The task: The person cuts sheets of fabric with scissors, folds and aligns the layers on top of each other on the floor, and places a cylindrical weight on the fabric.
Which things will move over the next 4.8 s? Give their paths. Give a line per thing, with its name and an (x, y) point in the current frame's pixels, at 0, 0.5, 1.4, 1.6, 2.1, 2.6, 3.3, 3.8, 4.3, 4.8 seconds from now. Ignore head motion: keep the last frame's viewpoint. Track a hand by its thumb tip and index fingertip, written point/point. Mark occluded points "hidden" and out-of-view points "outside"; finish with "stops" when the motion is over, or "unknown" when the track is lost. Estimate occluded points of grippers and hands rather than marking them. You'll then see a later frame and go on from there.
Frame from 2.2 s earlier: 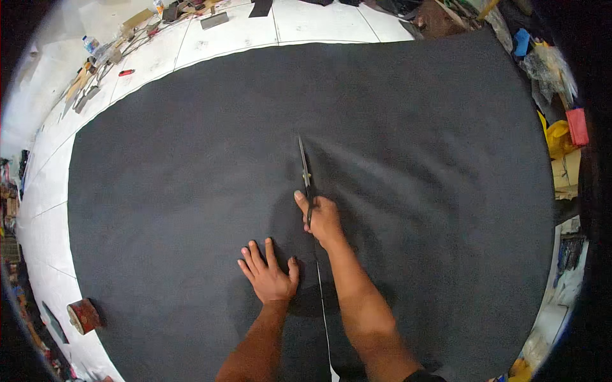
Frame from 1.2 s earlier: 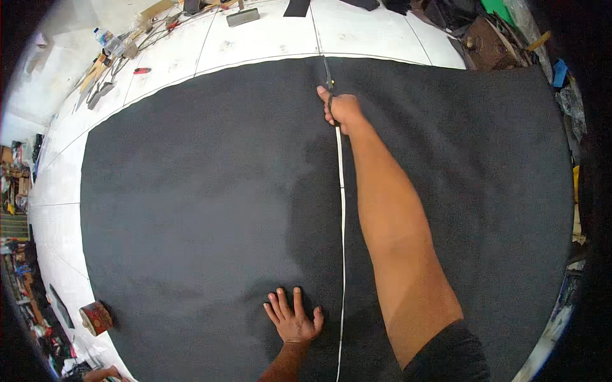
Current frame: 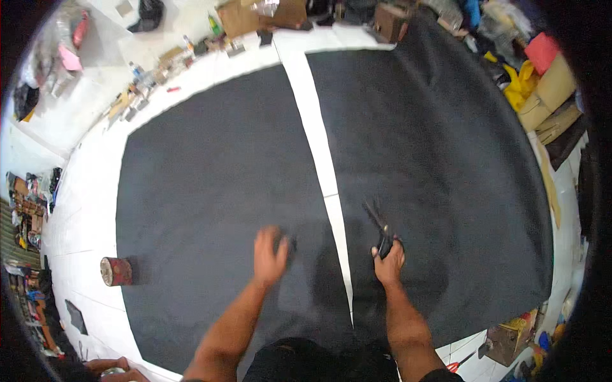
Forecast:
black-handled scissors: (383, 232) outside outside stops
black fabric on a roll: (430, 181) (430, 181) (446, 252) (451, 246) (504, 224) (521, 176) (540, 135) (445, 99) (89, 239) (105, 241)
left hand: (286, 245)/(278, 232) (265, 376)/(258, 363) outside outside outside (514, 291)/(504, 291) (358, 0)/(371, 17) (227, 18)/(234, 33) (71, 115)/(84, 113) (56, 167)/(64, 162)
right hand: (379, 253)/(400, 243) (384, 378)/(386, 377) (367, 357)/(386, 344) (384, 350)/(393, 342) (467, 373)/(461, 369) (497, 365)/(517, 343) unknown

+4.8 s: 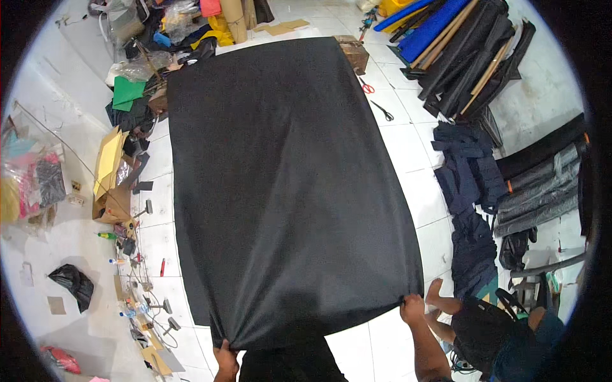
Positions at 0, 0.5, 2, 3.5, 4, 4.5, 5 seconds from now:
black fabric on a roll: (287, 186) (312, 235) (267, 241) (298, 234) (299, 230) (293, 221) (305, 238)
rusty red cylindrical weight: (324, 303) (324, 303) (324, 303) (324, 303) (324, 303) (323, 304) (328, 325)
left hand: (226, 339)/(221, 332) outside/(240, 381) (207, 310)/(199, 309) (227, 314)/(228, 306) (256, 297)/(253, 298) (261, 299)/(266, 299) (264, 302)/(264, 305)
right hand: (402, 303)/(405, 302) (401, 354)/(404, 352) (378, 278)/(376, 271) (379, 289)/(380, 283) (375, 283)/(377, 278) (324, 310)/(325, 300) (328, 330)/(330, 324)

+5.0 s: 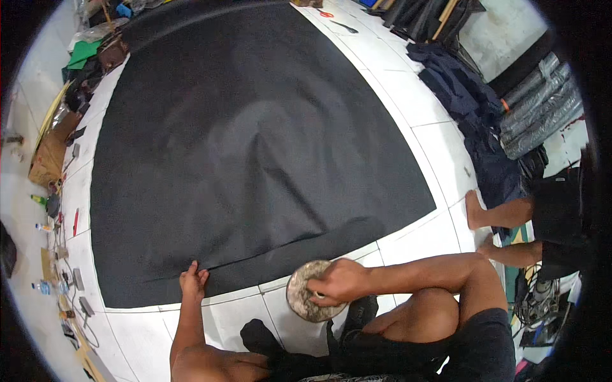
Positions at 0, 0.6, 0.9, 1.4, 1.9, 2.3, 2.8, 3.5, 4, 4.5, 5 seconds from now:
black fabric on a roll: (253, 138) (267, 140) (281, 126) (282, 126) (285, 128) (287, 131) (291, 129) (295, 129) (276, 163) (254, 173) (228, 181)
rusty red cylindrical weight: (315, 290) (322, 304) (322, 304) (322, 304) (322, 304) (322, 304) (322, 304) (322, 304) (322, 304) (322, 304) (329, 306)
left hand: (194, 261)/(195, 267) (186, 263)/(188, 264) (171, 270)/(174, 271) (182, 280)/(181, 277) (172, 293)/(180, 289) (177, 293)/(184, 293) (181, 293)/(184, 293) (178, 294)/(183, 296) (176, 294)/(180, 296) (184, 297)/(185, 303) (192, 295)/(193, 303)
right hand: (316, 298)/(318, 283) (371, 210)/(368, 211) (398, 192)/(394, 198) (406, 200)/(406, 210) (410, 215)/(408, 223) (411, 218)/(409, 226) (425, 204)/(434, 206) (428, 201)/(432, 198) (433, 199)/(434, 198) (434, 199)/(435, 198) (348, 303)/(338, 289)

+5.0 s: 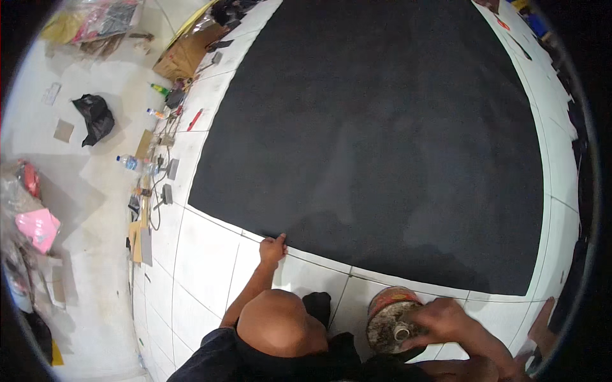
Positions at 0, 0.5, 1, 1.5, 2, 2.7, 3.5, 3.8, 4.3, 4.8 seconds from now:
black fabric on a roll: (378, 148) (394, 103) stops
rusty red cylindrical weight: (396, 323) (418, 304) (429, 259) (428, 249) stops
left hand: (284, 235)/(280, 243) (294, 229)/(288, 241) (287, 239)/(279, 251) outside unknown
right hand: (413, 334)/(416, 316) (415, 315)/(429, 302) (422, 267)/(437, 260) outside/(368, 374) unknown

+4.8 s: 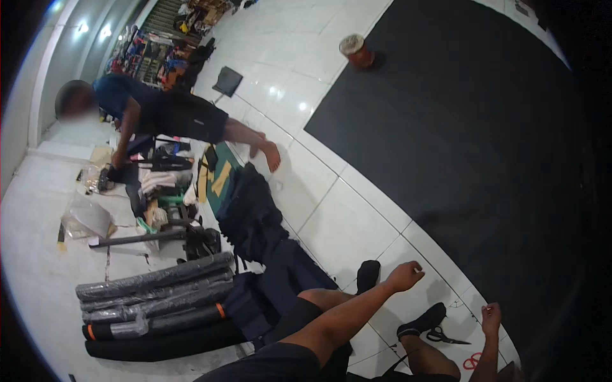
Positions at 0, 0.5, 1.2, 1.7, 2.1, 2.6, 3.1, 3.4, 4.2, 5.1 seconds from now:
black-handled scissors: (446, 339) (446, 339) (446, 339) (446, 339) (446, 339) (446, 339) (446, 339) (446, 339) (446, 339) (454, 314)
black fabric on a roll: (469, 143) (469, 143) (517, 207) (505, 212) (507, 214) (512, 212) (509, 208) (511, 212) (520, 224) (520, 224)
left hand: (424, 274)/(419, 270) (424, 235)/(410, 231) (423, 224)/(417, 220) (423, 222)/(415, 218) (421, 223)/(411, 218) (419, 220)/(413, 216) (417, 221)/(417, 225) (423, 225)/(422, 229) (464, 278)/(472, 275) (465, 281)/(466, 279)
right hand: (483, 311)/(487, 308) (486, 287)/(495, 280) (492, 296)/(492, 294) (467, 281)/(469, 280) (466, 283)/(469, 280) (474, 287)/(481, 282) (468, 286)/(471, 282) (467, 290)/(472, 287) (426, 330)/(429, 334) (435, 328)/(429, 330)

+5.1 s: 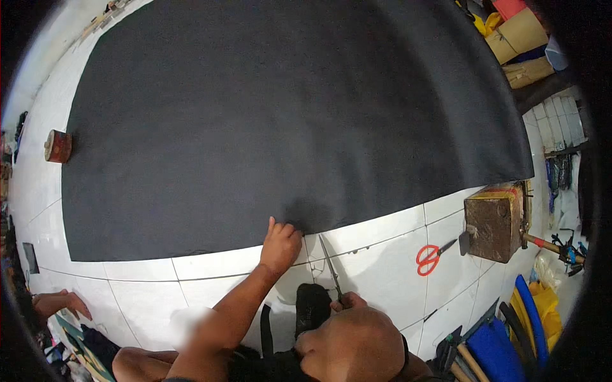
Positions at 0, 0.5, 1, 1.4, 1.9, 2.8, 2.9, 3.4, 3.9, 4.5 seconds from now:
black-handled scissors: (335, 277) (321, 276) (316, 271) (318, 269) (315, 254) (309, 232) (306, 230) (304, 210) (296, 177) (288, 137)
left hand: (298, 243)/(299, 239) (299, 245)/(300, 239) (299, 243)/(299, 240) (298, 243)/(299, 240) (298, 244)/(299, 240) (296, 258)/(296, 238) (295, 259)/(295, 238) (294, 264)/(293, 242) (294, 266)/(294, 239) (304, 267)/(306, 238)
right hand: (333, 314)/(334, 317) (315, 302)/(321, 304) (306, 295)/(316, 300) (305, 291)/(313, 298) (304, 278)/(313, 285) (297, 253)/(307, 260) (295, 252)/(306, 259) (290, 231)/(301, 239) (285, 202)/(295, 215) (279, 172)/(291, 185)

